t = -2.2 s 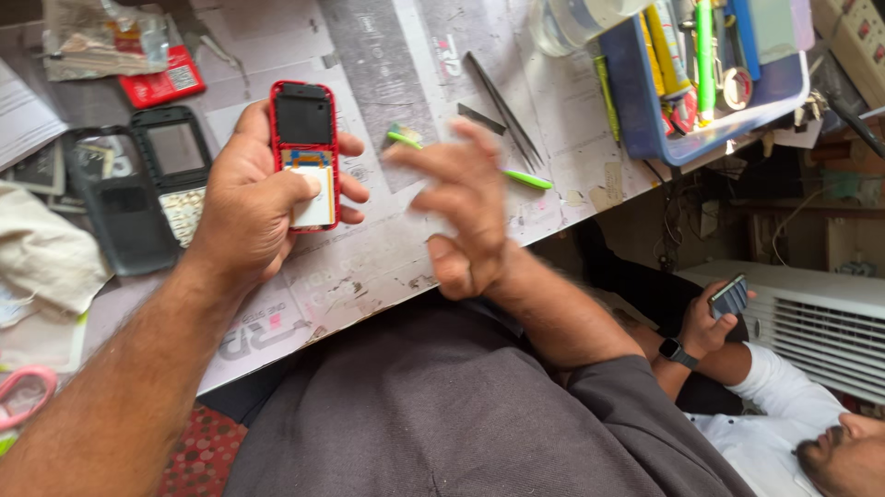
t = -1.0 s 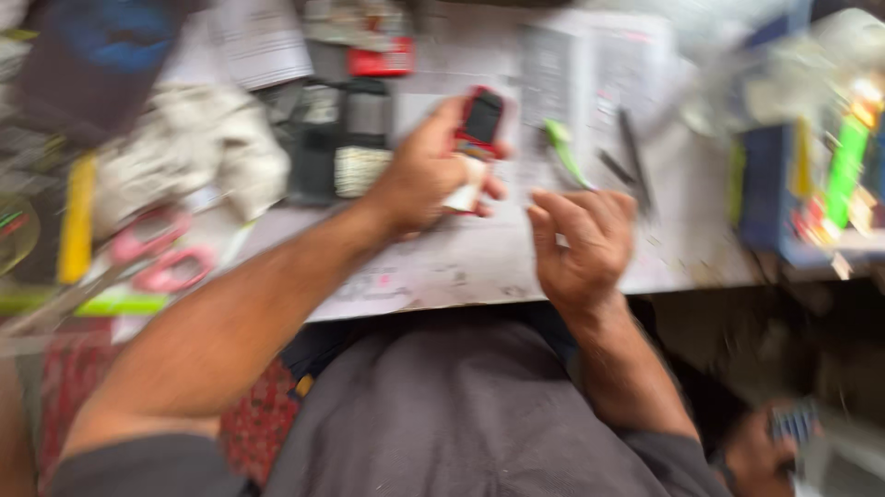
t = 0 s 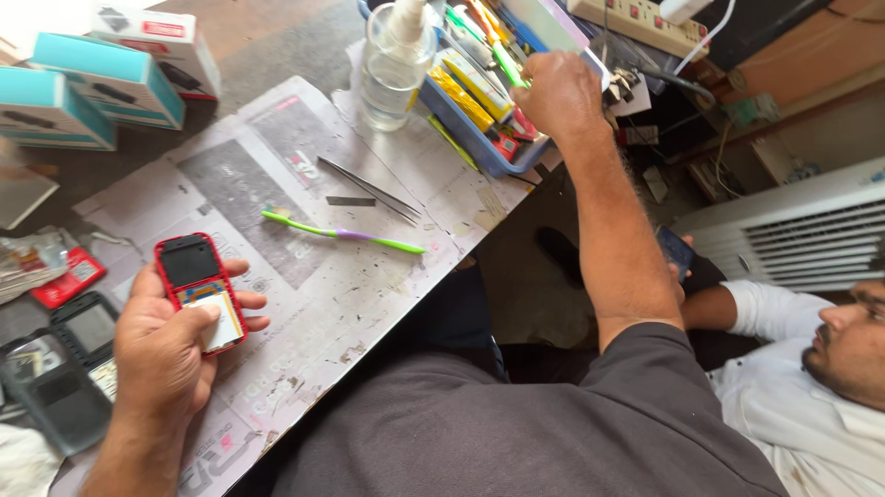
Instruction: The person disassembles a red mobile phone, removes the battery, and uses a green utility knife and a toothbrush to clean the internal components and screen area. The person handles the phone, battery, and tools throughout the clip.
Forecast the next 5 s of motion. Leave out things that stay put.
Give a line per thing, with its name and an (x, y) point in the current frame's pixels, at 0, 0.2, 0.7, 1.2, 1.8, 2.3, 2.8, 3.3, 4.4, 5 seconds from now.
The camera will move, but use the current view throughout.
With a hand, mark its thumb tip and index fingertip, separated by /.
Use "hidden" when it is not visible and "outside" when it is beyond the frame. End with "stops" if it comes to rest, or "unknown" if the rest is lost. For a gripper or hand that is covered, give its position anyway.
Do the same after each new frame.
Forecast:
red mobile phone: (201, 293) (199, 297) (200, 295) (210, 282) (210, 284) (211, 285) (212, 285) stops
green utility knife: (501, 58) (506, 60) (556, 36) (295, 231) (223, 324) (192, 313) (81, 388) (121, 310) (195, 322) (198, 322)
right hand: (513, 93)/(526, 77) (519, 94)/(526, 86) (549, 50)/(557, 54) (360, 227)/(329, 207) (337, 280)/(335, 280) (333, 266)/(324, 254) (358, 306)/(311, 257) (301, 251)/(278, 219) (332, 287)/(320, 260) (328, 288)/(318, 262)

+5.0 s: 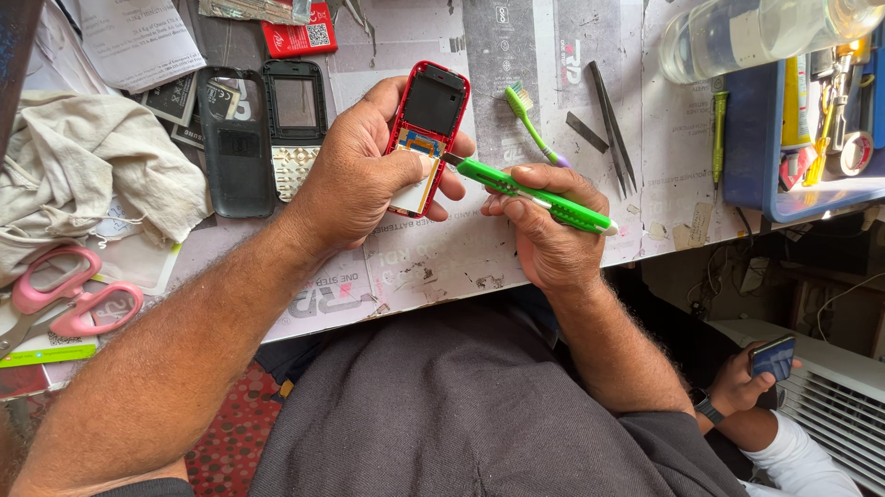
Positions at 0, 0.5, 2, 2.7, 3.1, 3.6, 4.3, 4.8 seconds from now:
right hand: (513, 206)/(520, 175) (515, 206)/(518, 172) (516, 205)/(519, 174) (514, 207)/(518, 176) (514, 207)/(517, 176) (511, 210)/(515, 179) (508, 219)/(509, 191) (504, 221)/(504, 193)

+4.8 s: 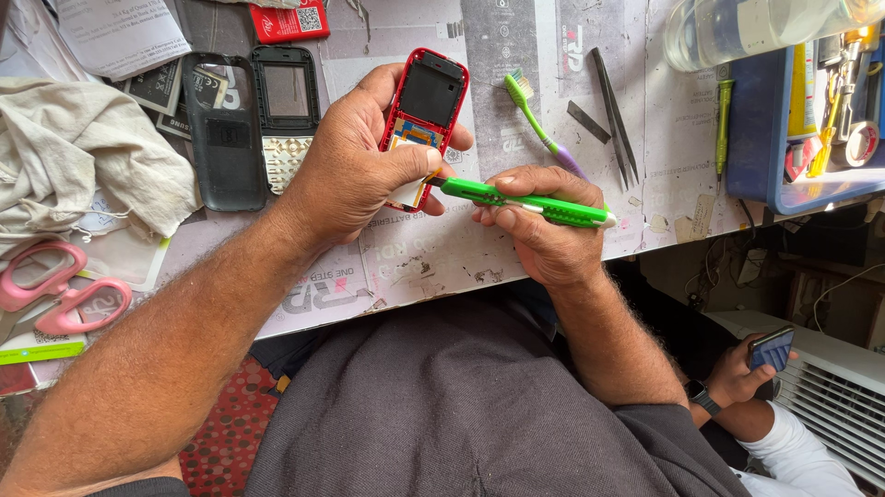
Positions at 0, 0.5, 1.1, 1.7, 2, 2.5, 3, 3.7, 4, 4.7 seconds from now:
red mobile phone: (422, 130) (421, 129) (420, 129) (419, 127) (420, 127) (423, 125) (409, 102) (420, 125) (436, 130) (438, 130)
green utility knife: (526, 202) (525, 201) (523, 204) (519, 213) (517, 230) (547, 220) (481, 202) (604, 198) (528, 153) (525, 154)
thin yellow adhesive strip: (420, 189) (420, 191) (418, 195) (416, 199) (412, 216) (413, 215) (423, 201) (398, 275) stops
left hand: (432, 155)/(444, 80) (432, 157)/(445, 81) (412, 155)/(440, 76) (409, 158)/(443, 78) (409, 156)/(440, 74) (407, 152)/(441, 76) (403, 132)/(421, 52) (401, 149)/(442, 78) (413, 179)/(453, 63) (415, 181)/(457, 70)
right hand: (503, 215)/(504, 186) (501, 216)/(503, 187) (500, 219)/(500, 190) (492, 229)/(495, 200) (488, 252)/(484, 231) (523, 230)/(522, 212) (425, 225)/(446, 210) (640, 184)/(567, 186) (529, 171)/(535, 139) (526, 172)/(532, 139)

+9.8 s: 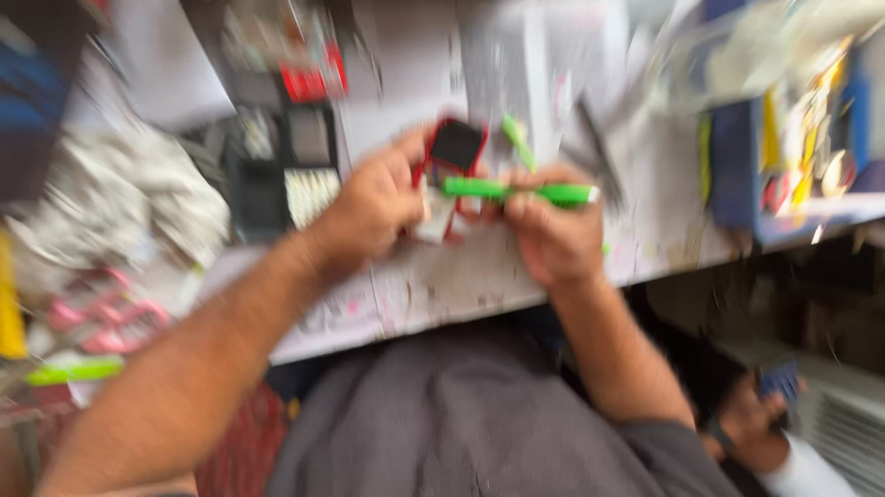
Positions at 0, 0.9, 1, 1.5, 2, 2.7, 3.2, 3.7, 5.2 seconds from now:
left hand: (431, 211)/(463, 123) (425, 224)/(462, 133) (423, 224)/(462, 133) (426, 223)/(462, 132) (426, 222)/(461, 133) (421, 164)/(461, 132) (425, 172)/(463, 132) (422, 163)/(465, 133) (419, 177)/(464, 138)

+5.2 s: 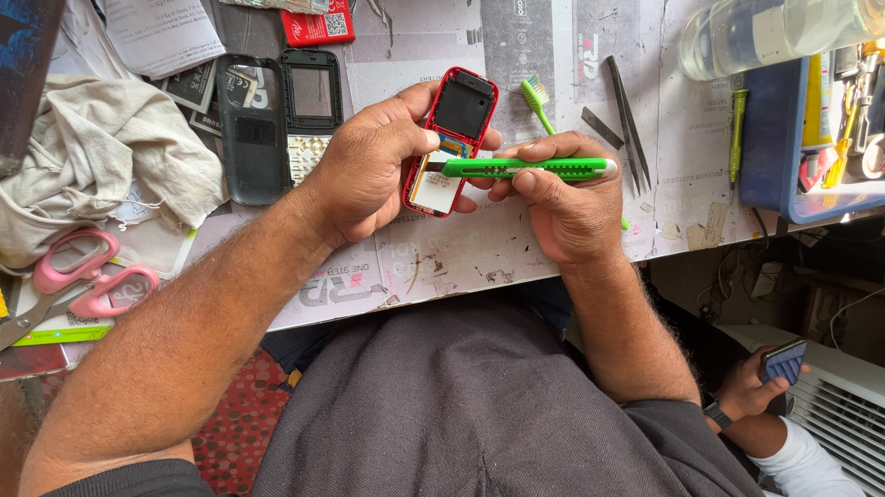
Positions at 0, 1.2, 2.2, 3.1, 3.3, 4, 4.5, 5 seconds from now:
green utility knife: (527, 168) (521, 173) (516, 178) (513, 184) stops
left hand: (427, 136)/(477, 95) (431, 148)/(477, 100) stops
right hand: (523, 175)/(527, 154) (520, 183)/(522, 160) (513, 188)/(515, 168) (510, 192)/(510, 174) stops

